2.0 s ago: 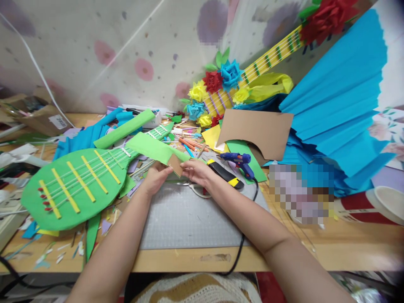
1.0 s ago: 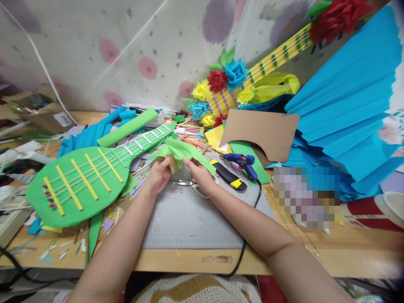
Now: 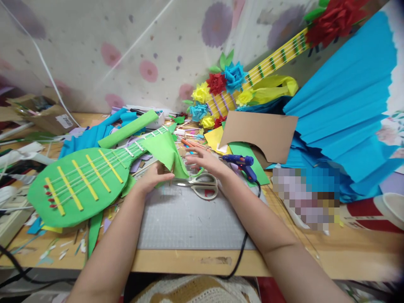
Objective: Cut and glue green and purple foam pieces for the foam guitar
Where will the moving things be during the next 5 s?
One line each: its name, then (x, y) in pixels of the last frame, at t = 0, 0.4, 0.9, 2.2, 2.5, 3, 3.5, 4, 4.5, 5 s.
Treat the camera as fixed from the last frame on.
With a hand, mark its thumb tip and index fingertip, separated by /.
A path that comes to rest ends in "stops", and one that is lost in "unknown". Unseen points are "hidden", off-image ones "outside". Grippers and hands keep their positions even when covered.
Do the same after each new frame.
light green sheet: (165, 151) (179, 148) (178, 163) (181, 149) (184, 150) (188, 149) (189, 150) (188, 150) (185, 151) (185, 159)
left hand: (175, 177)/(175, 163) (171, 172)/(173, 161) (165, 167)/(172, 155) (169, 160)/(171, 158) (176, 160)/(176, 158) (181, 158)/(181, 157) (186, 158)/(183, 155) (189, 159)/(179, 151) (186, 160)/(183, 155) (183, 160)/(184, 157)
right hand: (187, 159)/(184, 152) (190, 157)/(188, 156) (184, 143)/(182, 132) (182, 164)/(183, 159) (180, 164)/(179, 159) (181, 162)/(180, 159) (183, 161)/(181, 158) (186, 163)/(183, 159) (187, 172)/(185, 162) (192, 158)/(195, 139)

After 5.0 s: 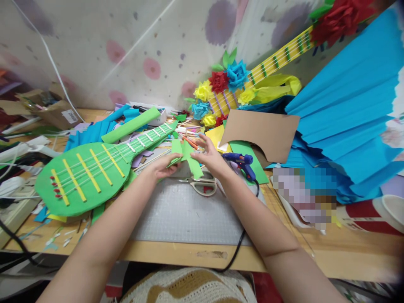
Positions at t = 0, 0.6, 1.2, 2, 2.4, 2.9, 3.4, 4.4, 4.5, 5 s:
light green sheet: (185, 156) (177, 159) (186, 151) (180, 150) (184, 152) (185, 153) (184, 155) stops
left hand: (183, 156)/(184, 153) (182, 160)/(192, 159) (165, 147)/(173, 146) (177, 156)/(175, 150) (180, 160)/(178, 154) (180, 160)/(180, 155) (179, 154)/(179, 154) (175, 154)/(179, 157) (179, 159)/(180, 157) (179, 161)/(180, 155)
right hand: (192, 155)/(195, 136) (179, 169)/(168, 150) (176, 151)/(175, 147) (176, 147)/(176, 144) (179, 144)/(180, 142) (180, 145)/(179, 143) (178, 148)/(178, 145) stops

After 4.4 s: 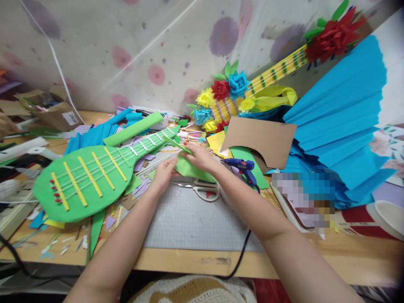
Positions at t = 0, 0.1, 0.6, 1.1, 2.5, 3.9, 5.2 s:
light green sheet: (187, 162) (188, 162) (188, 162) (182, 155) (178, 152) (177, 153) (187, 142)
left hand: (180, 158)/(182, 161) (184, 163)/(183, 162) (183, 165)/(183, 159) (181, 156)/(177, 156) (166, 156)/(165, 153) (169, 162)/(167, 157) (185, 152)/(180, 149)
right hand: (181, 153)/(182, 152) (182, 153)/(182, 152) (180, 151)/(181, 152) (182, 159)/(182, 149) (194, 150)/(203, 142) (195, 152)/(205, 144) (184, 149)/(185, 155)

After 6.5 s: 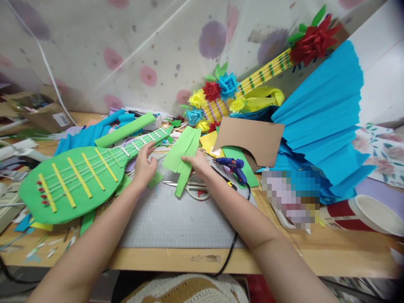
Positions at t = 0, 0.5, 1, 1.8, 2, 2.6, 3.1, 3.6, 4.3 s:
light green sheet: (183, 151) (155, 139) (136, 145) (130, 152) (140, 153) (149, 153) (151, 153) stops
white-handled scissors: (191, 188) (191, 188) (189, 185) (184, 171) (185, 170) (187, 170) stops
left hand: (162, 156)/(161, 146) (165, 152)/(161, 148) (153, 150)/(144, 149) (152, 154)/(145, 152) (160, 155)/(155, 153) (169, 158)/(164, 155) stops
right hand: (180, 158)/(183, 150) (182, 154)/(184, 150) (197, 190)/(194, 182) (181, 181)/(188, 175) (182, 178)/(190, 172) (183, 179)/(191, 173) (182, 179)/(195, 178) stops

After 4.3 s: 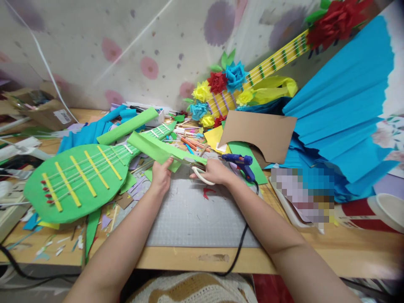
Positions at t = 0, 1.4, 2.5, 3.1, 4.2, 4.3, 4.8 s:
light green sheet: (157, 150) (161, 150) (179, 134) (182, 143) (180, 148) (180, 148) (187, 147)
left hand: (175, 157)/(170, 151) (177, 156)/(173, 151) (174, 149)/(170, 145) (181, 155)/(179, 154) (181, 159)/(179, 157) (181, 159)/(179, 157) (186, 161)/(186, 157)
right hand: (189, 176)/(201, 174) (188, 174)/(190, 161) (195, 173)/(198, 173) (195, 173)/(200, 173) (194, 173)/(200, 176) (195, 174)/(201, 175) (198, 176)/(201, 174)

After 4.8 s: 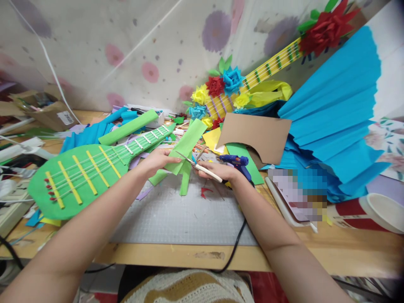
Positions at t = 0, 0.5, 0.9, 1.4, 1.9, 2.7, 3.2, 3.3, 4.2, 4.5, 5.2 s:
light green sheet: (185, 148) (185, 148) (184, 149) (185, 150) (185, 157) stops
white-handled scissors: (198, 167) (197, 167) (197, 166) (196, 166) (195, 166) (191, 167) stops
small light green cut piece: hidden hidden hidden hidden (176, 165) (171, 161) (166, 161) stops
left hand: (184, 161)/(184, 157) (184, 161)/(183, 158) (184, 161)/(183, 159) (185, 161)/(184, 158) (187, 162)/(183, 163) (170, 159)/(162, 154) (166, 158)/(158, 155) stops
right hand: (196, 175)/(199, 174) (193, 173)/(199, 174) (193, 173)/(200, 173) (191, 173)/(201, 172) (191, 172)/(199, 173) (189, 175)/(196, 169) (186, 177)/(194, 172) stops

